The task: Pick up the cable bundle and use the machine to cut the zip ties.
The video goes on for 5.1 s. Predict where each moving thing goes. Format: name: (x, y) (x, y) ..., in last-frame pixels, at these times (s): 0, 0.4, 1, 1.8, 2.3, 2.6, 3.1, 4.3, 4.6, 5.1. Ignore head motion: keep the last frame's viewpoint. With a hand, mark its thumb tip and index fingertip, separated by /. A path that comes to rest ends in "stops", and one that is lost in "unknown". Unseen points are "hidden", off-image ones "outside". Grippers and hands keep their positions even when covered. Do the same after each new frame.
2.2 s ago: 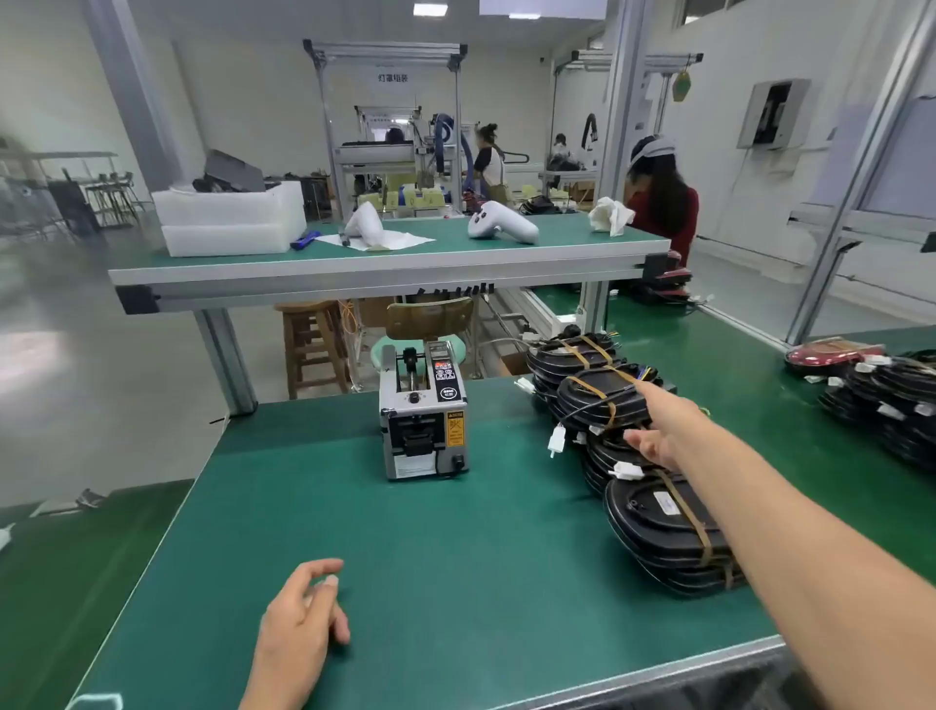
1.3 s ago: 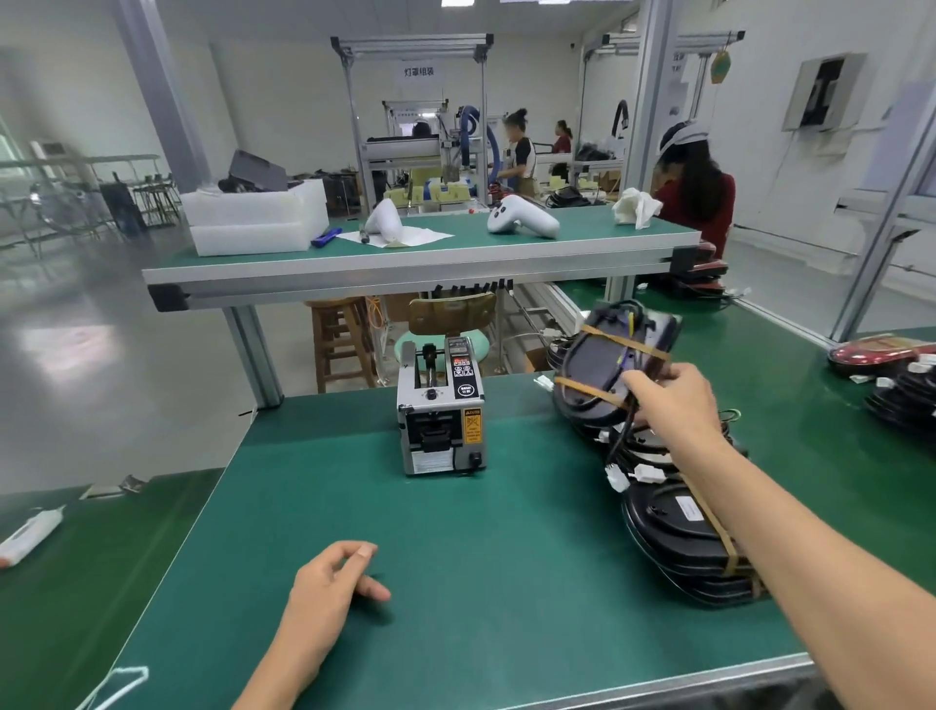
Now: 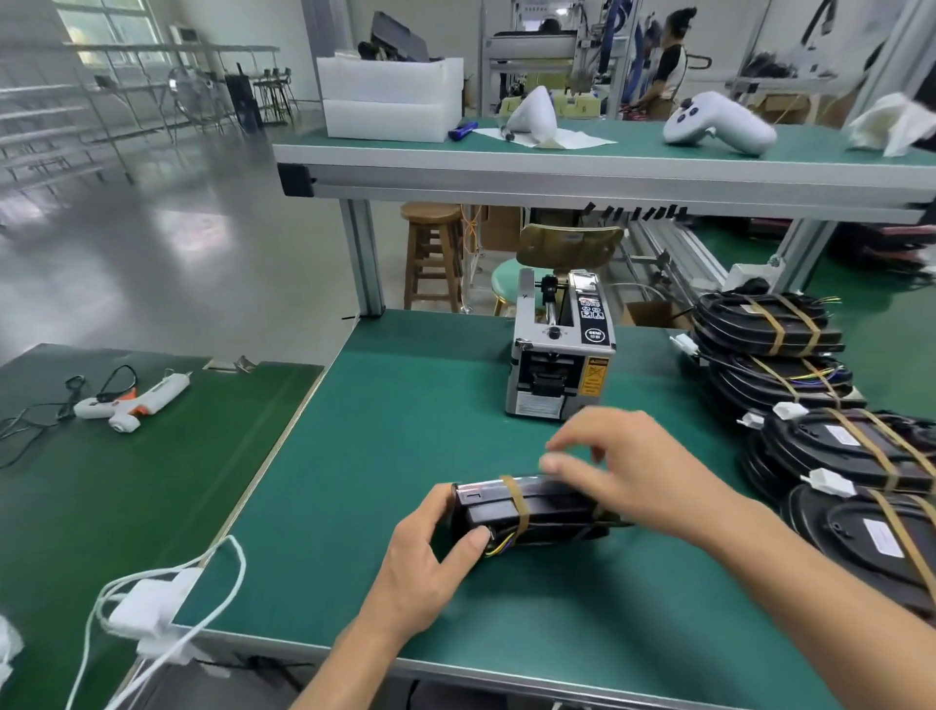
black and red oval lamp unit with cable and rubber bands: (534, 511) (538, 515) (536, 517) (529, 515) (522, 534) (521, 540) (515, 539) (524, 544) (523, 541) (542, 538)
left hand: (484, 520)/(479, 492) (489, 528)/(483, 496) (489, 531)/(484, 502) (494, 537)/(478, 514) (522, 550)/(496, 542) (526, 554)/(497, 542) (528, 556)/(497, 547) (529, 558)/(503, 548) (525, 562)/(501, 546) (534, 569)/(506, 550)
right hand: (541, 464)/(545, 454) (572, 389)/(567, 385) (558, 375)/(559, 377) (547, 380)/(548, 387) (517, 529)/(514, 541) (520, 535)/(521, 543) (517, 537)/(516, 543) (511, 535)/(527, 528) (517, 524)/(530, 511) (582, 406)/(572, 411)

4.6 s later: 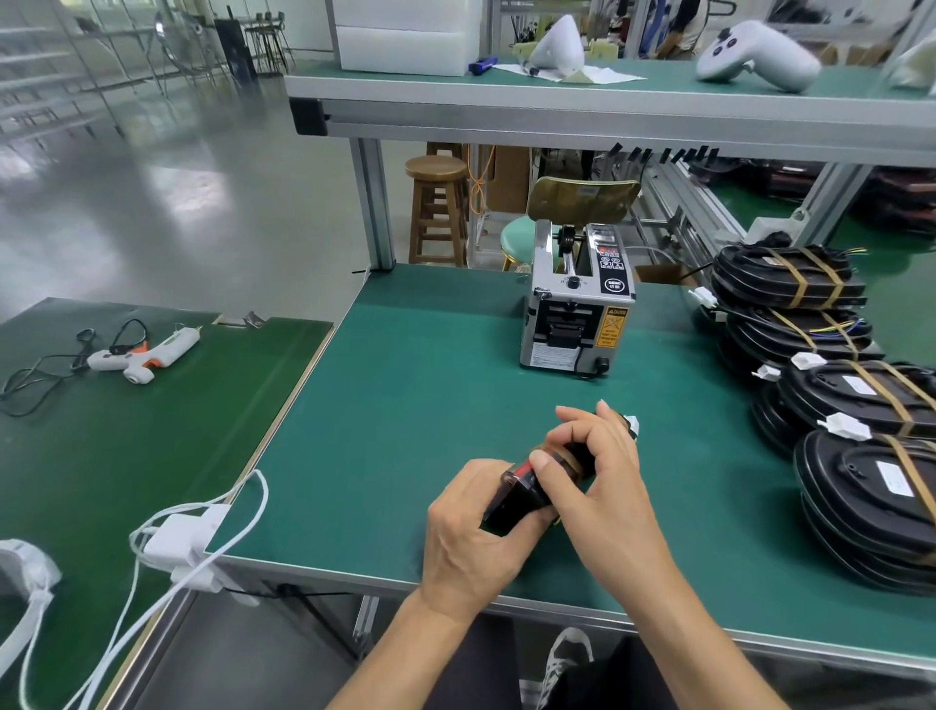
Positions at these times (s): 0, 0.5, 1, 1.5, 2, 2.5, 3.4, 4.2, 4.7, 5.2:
black and red oval lamp unit with cable and rubber bands: (544, 477) (562, 475) stops
right hand: (539, 461)/(552, 449) (604, 351)/(594, 355) (581, 332)/(582, 329) (569, 325)/(577, 328) (564, 323)/(583, 327) (625, 350)/(628, 356) (609, 428)/(612, 441) (608, 430)/(613, 440) (610, 419)/(619, 425) (603, 423)/(619, 422)

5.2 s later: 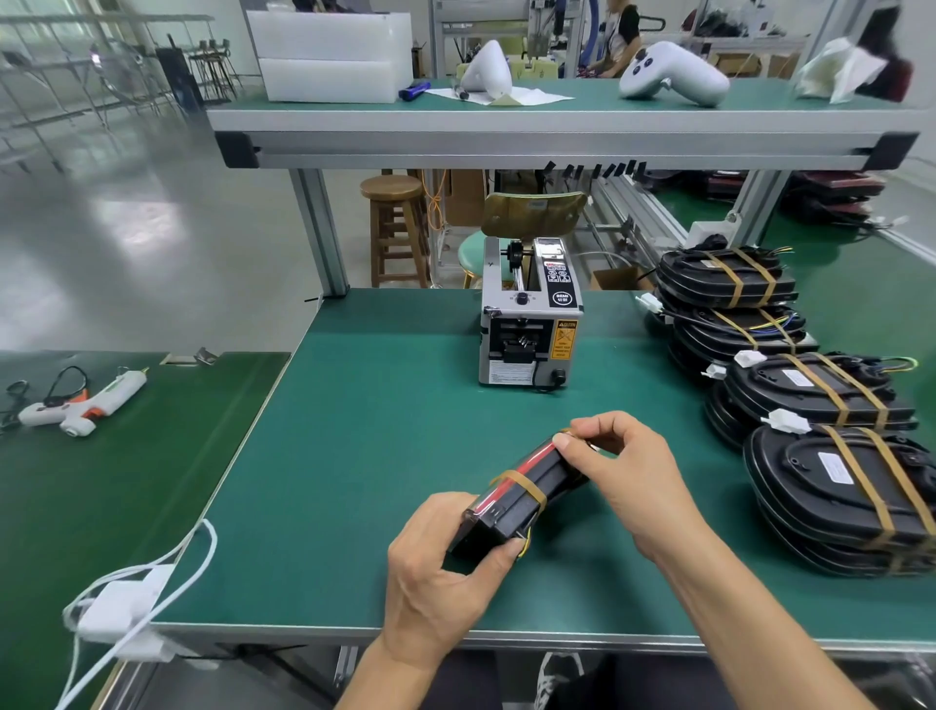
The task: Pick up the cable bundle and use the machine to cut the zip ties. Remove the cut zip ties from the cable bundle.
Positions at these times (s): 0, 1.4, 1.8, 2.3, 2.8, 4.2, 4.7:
black and red oval lamp unit with cable and rubber bands: (521, 492) (524, 472) (521, 472) (491, 472) (430, 485) (446, 490) (432, 490)
left hand: (513, 531)/(490, 513) (506, 525)/(481, 489) (503, 528)/(477, 489) (494, 532)/(493, 455) (434, 522)/(392, 463) (450, 531)/(408, 475) (441, 523)/(397, 468)
right hand: (558, 439)/(575, 436) (553, 422)/(553, 400) (528, 454)/(550, 390) (457, 497)/(494, 377) (560, 378)/(549, 377) (541, 390)/(540, 395) (558, 390)/(562, 396)

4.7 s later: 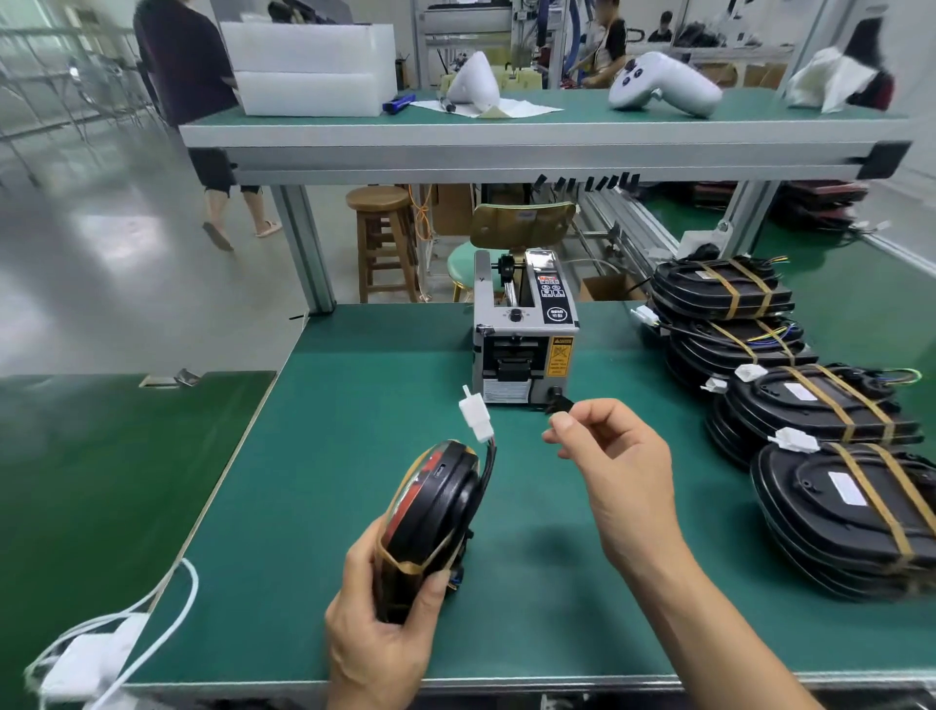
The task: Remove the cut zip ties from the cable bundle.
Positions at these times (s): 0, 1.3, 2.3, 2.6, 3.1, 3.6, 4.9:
black and red oval lamp unit with cable and rubber bands: (427, 527) (440, 539) (439, 536) (442, 524) (446, 526) (486, 529) (493, 537)
small black tape piece: (559, 405) (464, 386) (471, 399) (474, 399) (579, 440) (526, 488) (537, 495)
small black tape piece: hidden hidden (423, 393) (372, 439) (373, 482) (425, 493) (459, 502)
left hand: (437, 564)/(389, 504) (436, 386)/(435, 386) (421, 402)/(426, 406) (452, 547)/(375, 446) (479, 547)/(377, 476) (518, 562)/(429, 497) (532, 576)/(461, 511)
right hand: (559, 417)/(563, 423) (454, 419)/(460, 401) (460, 417)/(462, 417) (468, 419)/(467, 417) (574, 460)/(570, 466) (522, 494)/(513, 512) (532, 497)/(537, 521)

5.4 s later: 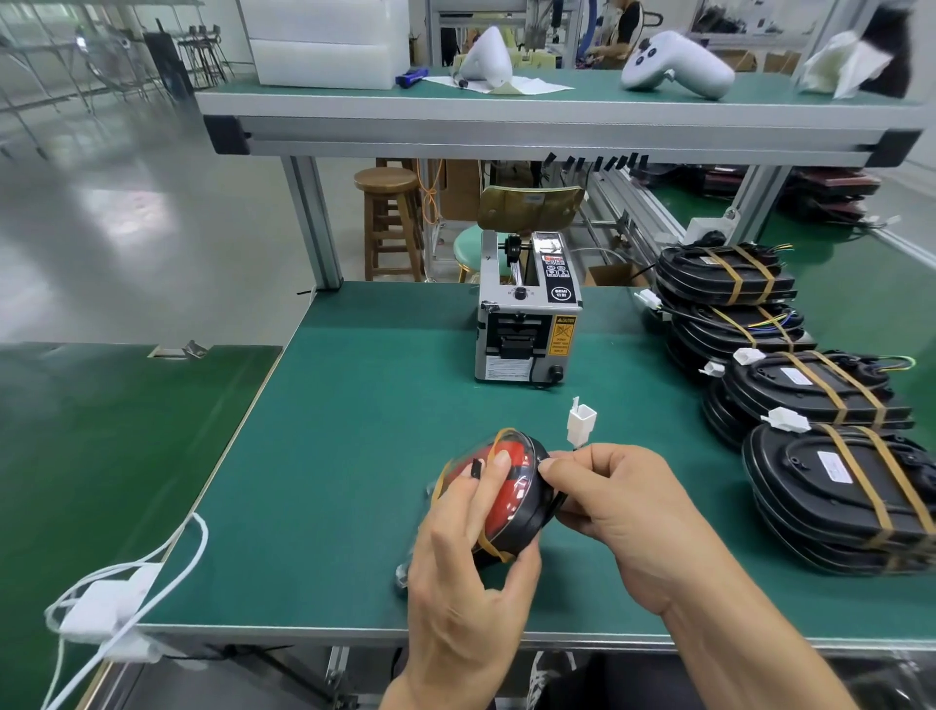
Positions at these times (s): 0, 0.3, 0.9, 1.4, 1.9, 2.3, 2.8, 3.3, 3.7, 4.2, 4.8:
small black tape piece: (540, 464) hidden hidden hidden hidden hidden (559, 446) (552, 448) (547, 449) (540, 451) (518, 451)
small black tape piece: (475, 468) (487, 471) (491, 471) (496, 473) (501, 476) (483, 472) (467, 467) (475, 470) (478, 469) (453, 459) (442, 452)
left hand: (527, 537)/(476, 471) (535, 540)/(488, 475) (532, 534)/(490, 475) (536, 533)/(492, 472) (539, 537)/(499, 477) (528, 530)/(484, 472) (522, 527)/(461, 470) (518, 530)/(466, 472) (518, 532)/(469, 473) (518, 525)/(455, 461) (508, 517)/(439, 455)
right hand: (537, 466)/(550, 485) (547, 474)/(555, 487) (549, 469)/(562, 503) (551, 475)/(558, 481) (555, 479)/(561, 491) (542, 468)/(551, 485) (558, 459)/(557, 469) (542, 458)/(543, 471) (549, 453)/(554, 475) (550, 447)/(547, 461) (528, 437)/(536, 463)

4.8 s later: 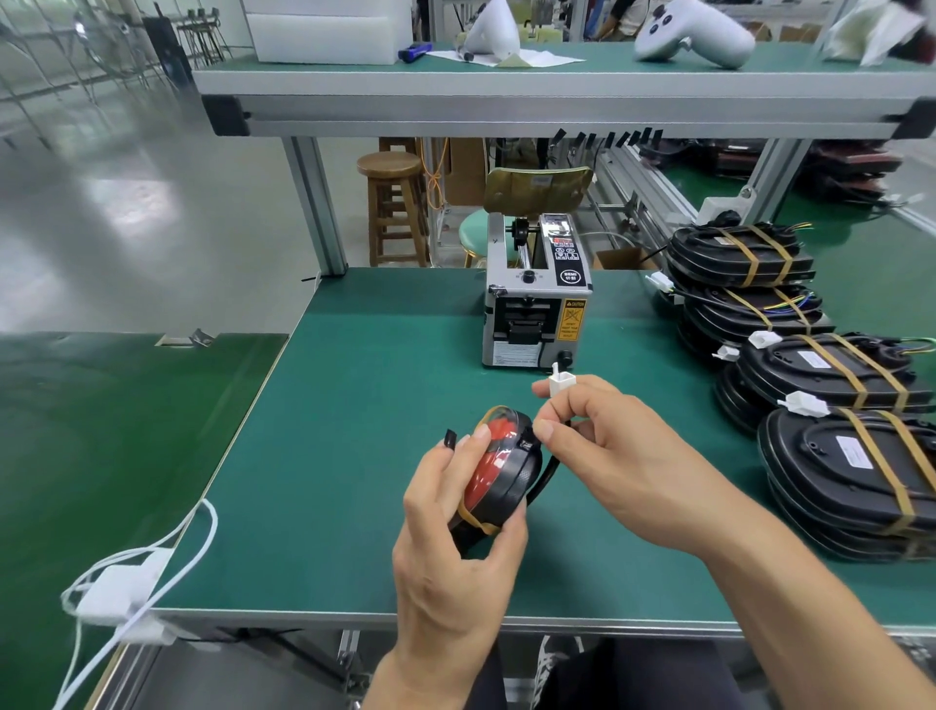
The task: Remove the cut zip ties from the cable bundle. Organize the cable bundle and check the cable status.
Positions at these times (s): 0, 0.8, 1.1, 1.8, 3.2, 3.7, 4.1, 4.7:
black and red oval lamp unit with cable and rubber bands: (496, 474) (495, 473) (496, 473) (499, 475) (455, 506) (453, 509) (468, 481) (481, 472)
small black tape piece: (450, 438) (450, 438) (451, 438) (456, 439) (427, 439) (432, 449) (474, 380) (519, 388)
left hand: (518, 503)/(448, 441) (518, 505)/(449, 443) (519, 504)/(450, 441) (520, 507)/(453, 447) (499, 510)/(428, 444) (495, 510)/(424, 445) (484, 505)/(404, 429) (458, 480)/(419, 421)
right hand: (538, 422)/(547, 448) (533, 422)/(537, 444) (532, 429)/(536, 448) (523, 418)/(523, 417) (446, 423)/(441, 426) (450, 441)/(444, 442) (495, 377)/(483, 386) (512, 389)/(510, 392)

